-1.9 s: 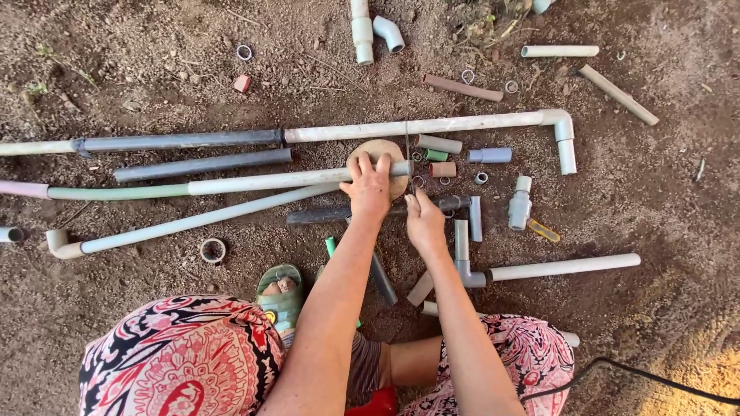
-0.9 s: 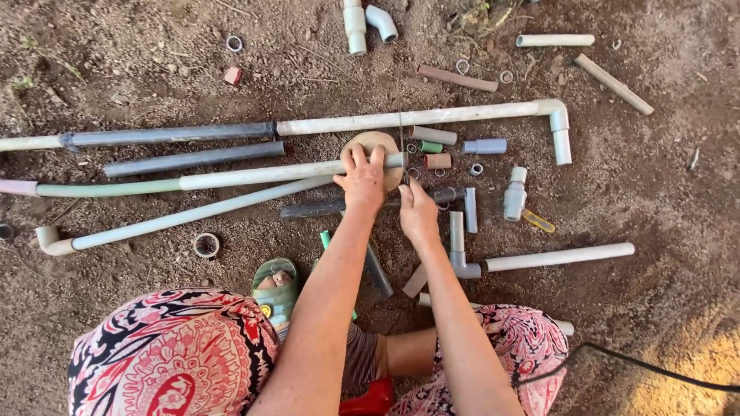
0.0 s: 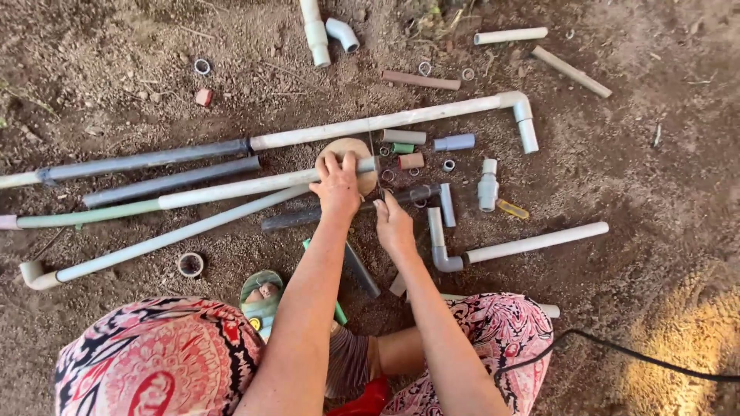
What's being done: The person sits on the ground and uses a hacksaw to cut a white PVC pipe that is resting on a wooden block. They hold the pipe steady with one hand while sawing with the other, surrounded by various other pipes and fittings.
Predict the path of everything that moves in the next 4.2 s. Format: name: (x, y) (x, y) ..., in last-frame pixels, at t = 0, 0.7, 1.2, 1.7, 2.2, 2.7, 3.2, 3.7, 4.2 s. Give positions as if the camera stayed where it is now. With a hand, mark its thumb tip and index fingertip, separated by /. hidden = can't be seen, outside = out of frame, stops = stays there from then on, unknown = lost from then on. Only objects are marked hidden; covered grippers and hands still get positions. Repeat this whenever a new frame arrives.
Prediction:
long white PVC pipe with green and pink sections: (194, 196) (208, 256) (229, 235) (227, 236) (224, 241) (214, 235) (208, 229) stops
hacksaw blade with black handle: (375, 162) (411, 240) (435, 218) (430, 211) (427, 227) (423, 239) (461, 219) (419, 240) (417, 221)
left hand: (356, 195)/(352, 164) (385, 237)/(375, 227) (415, 226)/(410, 201) (413, 224)/(409, 201) (413, 227)/(410, 206) (408, 222)/(404, 200) (396, 213)/(389, 190) (399, 214)/(391, 189) (402, 214)/(396, 190)
right hand: (379, 203)/(383, 194) (421, 291)/(418, 273) (444, 292)/(444, 270) (442, 281)/(443, 262) (439, 302)/(443, 276) (433, 307)/(437, 281) (456, 323)/(460, 290) (426, 320)/(430, 292) (424, 298)/(430, 272)

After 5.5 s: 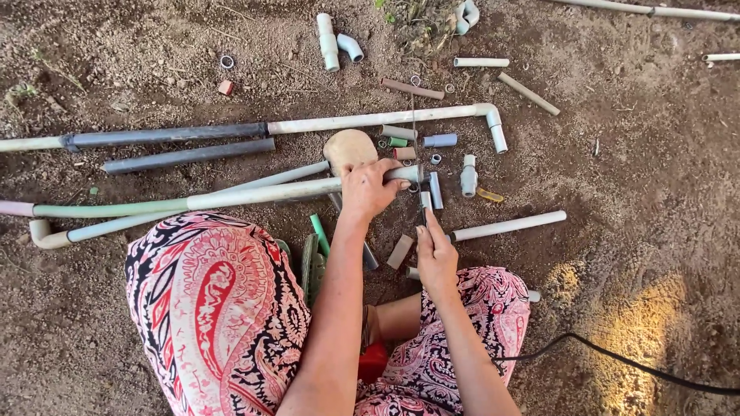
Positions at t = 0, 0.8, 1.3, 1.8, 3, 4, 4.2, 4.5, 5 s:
long white PVC pipe with green and pink sections: (225, 199) (220, 188) (224, 193) (219, 192) stops
hacksaw blade with black handle: (416, 162) (418, 194) (418, 177) (412, 172) (413, 193) (412, 196) (414, 156) (408, 196) (409, 194)
left hand: (404, 185)/(399, 167) (400, 181)/(392, 159) (400, 182)/(395, 164) (395, 180)/(389, 159) (395, 177)/(387, 160) (393, 176)/(388, 158) (396, 177)/(392, 157) (390, 176)/(385, 156) (395, 178)/(389, 158)
right hand: (422, 235)/(427, 216) (419, 261)/(427, 237) (419, 249)/(426, 226) (418, 242)/(421, 222) (419, 256)/(423, 234) (415, 256)/(420, 236) (416, 224)/(423, 208) (415, 255)/(418, 235) (413, 255)/(420, 232)

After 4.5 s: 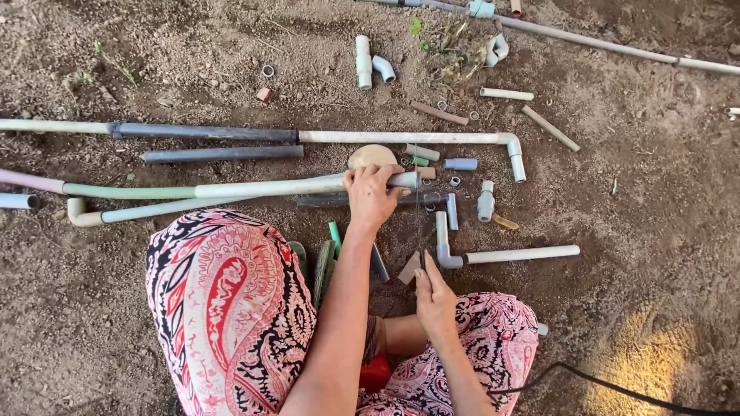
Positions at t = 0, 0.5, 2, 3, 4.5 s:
hacksaw blade with black handle: (419, 211) (419, 210) (408, 187) (382, 159) (383, 168)
left hand: (402, 191)/(399, 171) (407, 193)/(403, 173) (395, 202)/(391, 185) (360, 179)/(361, 155) (373, 178)/(360, 152)
right hand: (421, 270)/(426, 251) (420, 270)/(429, 248) (416, 242)/(415, 231) (392, 196)/(391, 188) (390, 213)/(390, 205)

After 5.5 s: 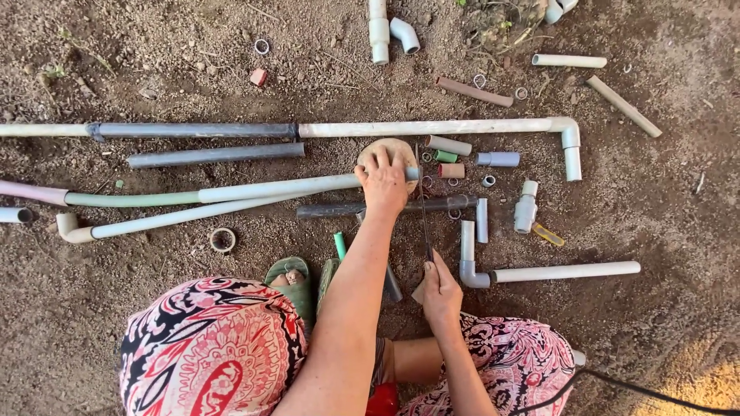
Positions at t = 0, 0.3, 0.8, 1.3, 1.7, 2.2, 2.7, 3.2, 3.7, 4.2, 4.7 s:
hacksaw blade with black handle: (422, 203) (423, 210) (420, 172) (456, 213) (424, 207) (423, 210) (425, 213) (424, 210) (422, 208) (423, 208) (424, 199)
left hand: (408, 183)/(397, 153) (407, 185)/(396, 152) (408, 184)/(397, 152) (407, 182)/(397, 153) (403, 183)/(395, 159) (406, 182)/(396, 151) (398, 196)/(395, 160) (392, 182)/(395, 159) stops
right hand: (430, 265)/(432, 251) (431, 270)/(432, 257) (425, 217)/(429, 205) (459, 275)/(452, 264) (441, 264)/(437, 256) (439, 266)/(437, 257) (437, 264)/(436, 257) (434, 264)/(435, 257) (433, 263)/(434, 255) (433, 261)/(434, 254) (435, 251)/(435, 245)

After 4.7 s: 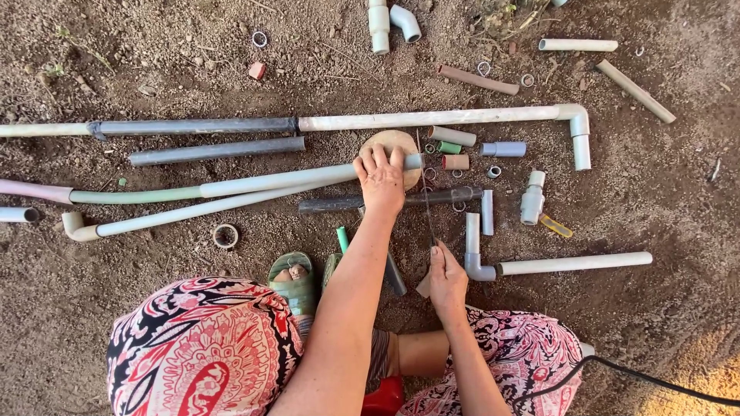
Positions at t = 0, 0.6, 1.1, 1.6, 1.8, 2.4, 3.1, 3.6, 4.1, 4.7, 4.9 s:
hacksaw blade with black handle: (425, 192) (424, 161) (422, 162) (422, 162) (422, 164) (422, 164) (422, 163) (423, 166) (423, 164) (424, 158) (423, 157)
right hand: (437, 245)/(437, 239) (436, 219)/(434, 214) (434, 219)/(431, 215) (433, 220)/(431, 215) (433, 222)/(432, 217) (433, 221)/(431, 216) (432, 219)/(432, 215) (434, 223)/(433, 218) (434, 220)/(433, 215) (434, 212)/(433, 207) (435, 211)/(434, 206)

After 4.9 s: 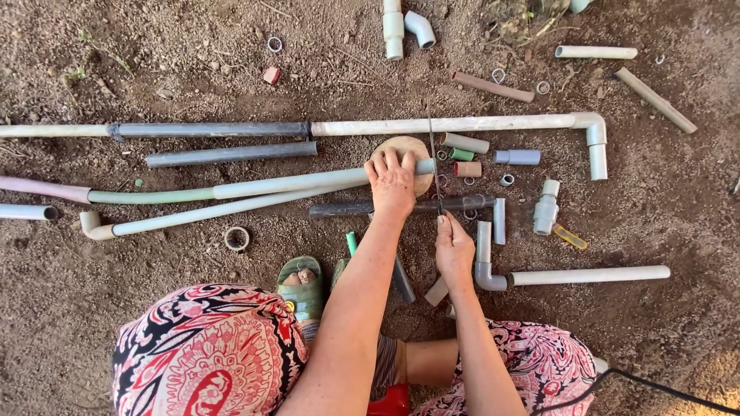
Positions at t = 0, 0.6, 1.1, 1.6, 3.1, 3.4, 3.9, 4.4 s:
hacksaw blade with black handle: (435, 163) (437, 171) (435, 171) (432, 161) (434, 155) (436, 173) (434, 162) (432, 147)
right hand: (445, 218)/(445, 212) (447, 229)/(445, 225) (445, 228)/(445, 223) (444, 218)/(443, 213) (439, 211)/(441, 204) (444, 233)/(445, 226) (443, 224)/(444, 217) (440, 203)/(442, 195)

